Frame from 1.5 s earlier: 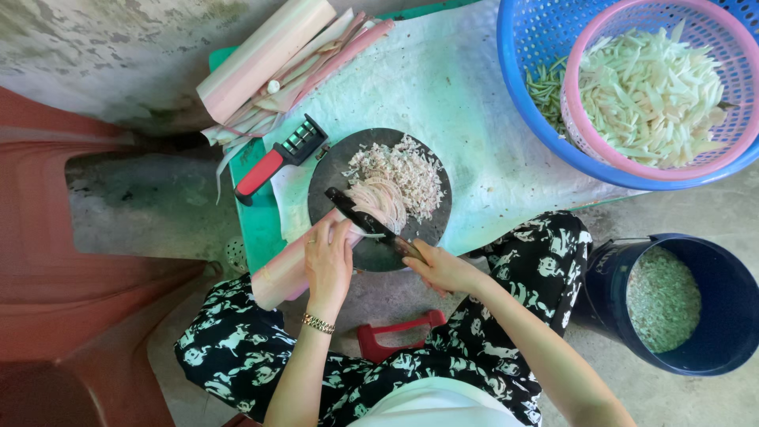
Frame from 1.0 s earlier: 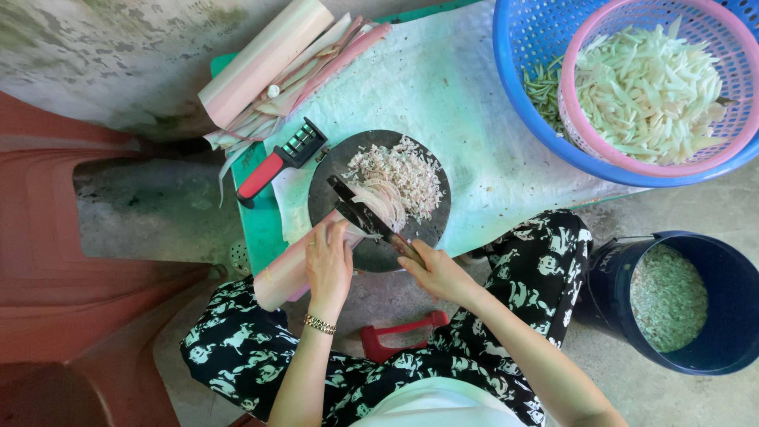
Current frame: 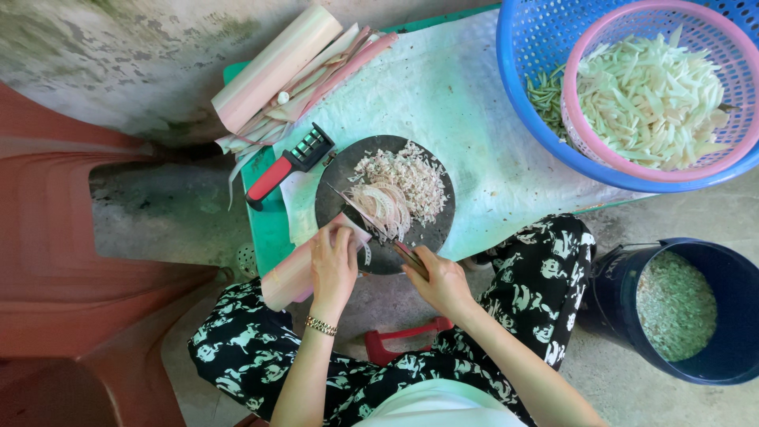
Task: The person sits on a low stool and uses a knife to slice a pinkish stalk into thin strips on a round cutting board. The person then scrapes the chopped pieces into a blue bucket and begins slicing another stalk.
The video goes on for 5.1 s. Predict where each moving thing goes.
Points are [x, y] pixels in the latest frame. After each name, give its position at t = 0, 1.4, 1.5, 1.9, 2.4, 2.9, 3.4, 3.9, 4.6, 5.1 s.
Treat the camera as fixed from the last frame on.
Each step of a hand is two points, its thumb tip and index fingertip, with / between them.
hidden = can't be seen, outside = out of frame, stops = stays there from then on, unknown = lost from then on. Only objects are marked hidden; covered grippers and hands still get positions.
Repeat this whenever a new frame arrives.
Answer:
dark-bladed knife with wooden handle: [383, 234] [383, 243] [385, 238] [389, 231] [387, 228] [386, 241] [385, 249] [378, 241] [385, 251] [380, 237]
right hand: [406, 269]/[415, 257] [413, 273]/[425, 267] [412, 274]/[423, 269] [414, 273]/[426, 267] [412, 273]/[424, 267] [413, 282]/[422, 273] [418, 294]/[429, 285] [406, 275]/[420, 272] [417, 290]/[428, 274] [407, 274]/[419, 263]

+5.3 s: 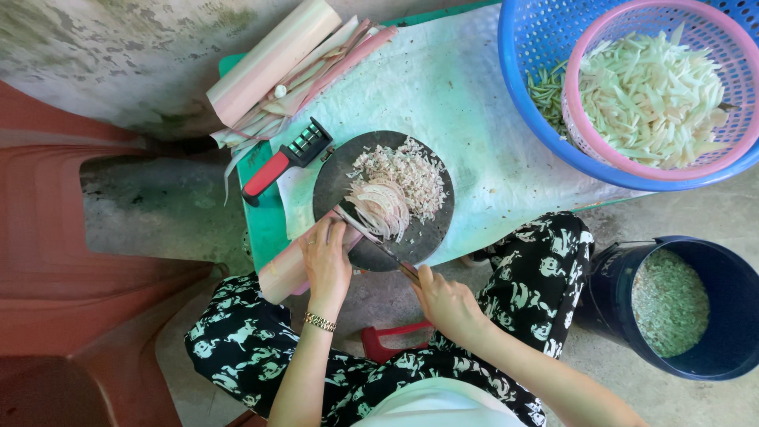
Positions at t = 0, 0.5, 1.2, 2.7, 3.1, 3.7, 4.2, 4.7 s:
dark-bladed knife with wooden handle: [382, 248] [377, 233] [380, 234] [388, 218] [386, 236] [377, 241] [381, 246] [377, 236]
right hand: [415, 290]/[428, 281] [403, 265]/[415, 256] [404, 268]/[415, 259] [416, 267]/[415, 231] [415, 275]/[410, 241] [410, 284]/[399, 250] [418, 294]/[406, 259] [412, 283]/[400, 248]

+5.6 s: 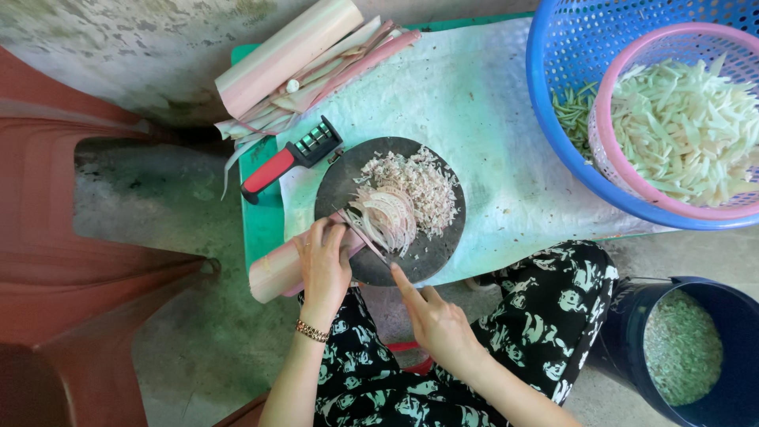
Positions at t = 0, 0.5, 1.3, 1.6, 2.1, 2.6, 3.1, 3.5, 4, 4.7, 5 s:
dark-bladed knife with wooden handle: [379, 254] [368, 238] [369, 239] [371, 251] [372, 240] [378, 235] [378, 235] [380, 237] [361, 214] [384, 233] [381, 236]
shorter pink banana stalk piece: [300, 260] [300, 258] [300, 258] [296, 263] [304, 261] [310, 258] [295, 244] [311, 187] [453, 114] [458, 127] [458, 127]
left hand: [342, 251]/[343, 226] [343, 251]/[341, 227] [340, 250]/[338, 226] [341, 250]/[337, 224] [350, 252]/[338, 225] [348, 260]/[336, 219] [327, 253]/[326, 201] [349, 197]/[348, 142] [468, 123]/[501, 100] [455, 198]/[460, 167] [352, 246]/[336, 228]
right hand: [409, 306]/[399, 267] [396, 280]/[389, 244] [397, 280]/[389, 245] [409, 302]/[388, 260] [400, 275]/[393, 241] [402, 272]/[393, 240] [404, 271]/[396, 238] [405, 271]/[399, 239] [410, 275]/[403, 246] [407, 272]/[401, 241] [399, 270]/[400, 238]

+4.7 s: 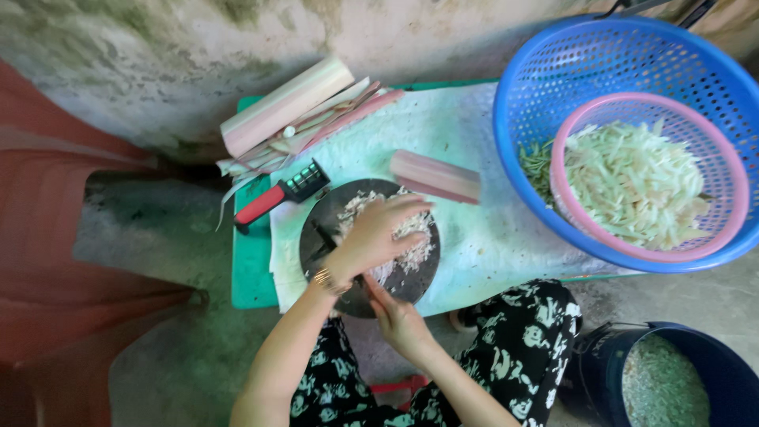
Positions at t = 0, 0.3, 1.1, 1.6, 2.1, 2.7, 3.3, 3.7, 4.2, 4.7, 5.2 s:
dark-bladed knife with wooden handle: [353, 268] [349, 270] [350, 270] [351, 267] [354, 270] [355, 253] [394, 233] [400, 234] [399, 236] [393, 239] [394, 248]
bunch of thin sliced stalk strips: [377, 266] [377, 266] [377, 266] [377, 266] [350, 245] [344, 256] [365, 255] [364, 259] [366, 261] [357, 266] [356, 238]
left hand: [417, 236]/[422, 208] [322, 280]/[308, 262] [315, 265]/[312, 261] [325, 269]/[319, 269] [337, 256]/[332, 246] [331, 274]/[329, 262] [337, 249]/[382, 232] [336, 261]/[379, 241] [342, 264]/[383, 240] [337, 269]/[360, 250] [358, 257]/[339, 217]
right hand: [374, 307]/[370, 276] [366, 304]/[368, 273] [369, 306]/[370, 278] [375, 305]/[373, 278] [378, 304]/[374, 278] [384, 296]/[384, 270] [408, 287]/[416, 260] [411, 289]/[419, 260] [410, 289]/[419, 262] [406, 289]/[414, 262] [405, 289]/[411, 264]

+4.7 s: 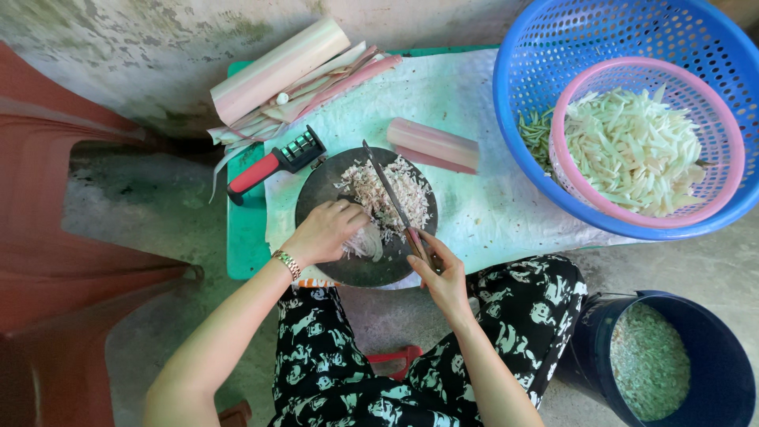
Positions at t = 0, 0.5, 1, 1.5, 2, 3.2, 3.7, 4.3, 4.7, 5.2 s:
dark-bladed knife with wooden handle: [397, 209] [398, 218] [392, 220] [390, 219] [385, 232] [388, 237] [387, 229] [383, 226] [377, 235] [379, 242]
bunch of thin sliced stalk strips: [361, 235] [360, 208] [355, 216] [357, 215] [350, 215] [349, 219] stops
left hand: [341, 238]/[363, 220] [361, 228]/[342, 187] [349, 243]/[345, 191] [369, 242]/[344, 192] [361, 228]/[350, 201] [356, 221]/[356, 209] [356, 220]/[354, 208] [355, 221]/[352, 210] [354, 219]/[351, 209] [348, 216]/[347, 208]
right hand: [410, 259]/[417, 232] [408, 259]/[414, 235] [405, 262]/[409, 240] [405, 270]/[409, 243] [407, 285]/[408, 250] [416, 289]/[411, 251] [413, 282]/[411, 245] [409, 276]/[406, 241] [405, 290]/[395, 247] [405, 291]/[402, 255]

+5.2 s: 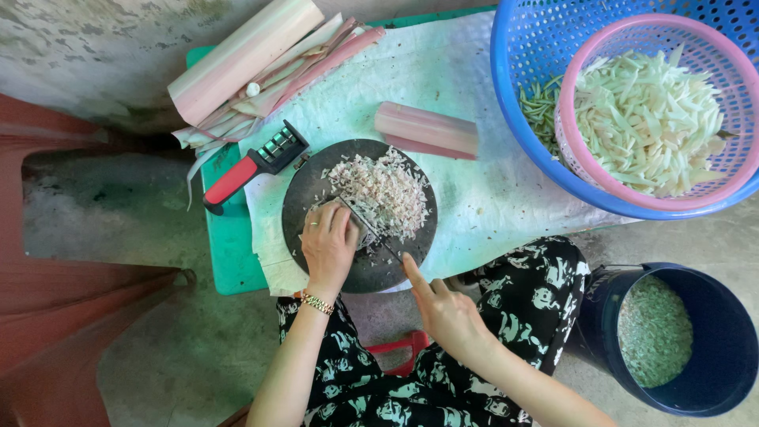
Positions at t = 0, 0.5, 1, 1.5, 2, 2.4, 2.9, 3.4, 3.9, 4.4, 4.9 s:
dark-bladed knife with wooden handle: [384, 244] [385, 230] [385, 243] [383, 234] [377, 240] [375, 228] [376, 246] [377, 227] [377, 220] [380, 240] [374, 241]
left hand: [349, 221]/[346, 212] [345, 220]/[341, 199] [355, 239]/[330, 203] [356, 240]/[331, 208] [345, 233]/[329, 208] [364, 243]/[325, 204] [341, 229]/[336, 216] [339, 228]/[332, 220] [342, 225]/[337, 216] stops
right hand: [416, 293]/[411, 257] [410, 275]/[408, 237] [417, 294]/[406, 254] [408, 275]/[402, 239] [419, 293]/[396, 251] [399, 271]/[395, 236] [414, 294]/[399, 256] [405, 270]/[399, 233] [393, 257]/[388, 223] [408, 289]/[402, 248] [408, 294]/[395, 255]

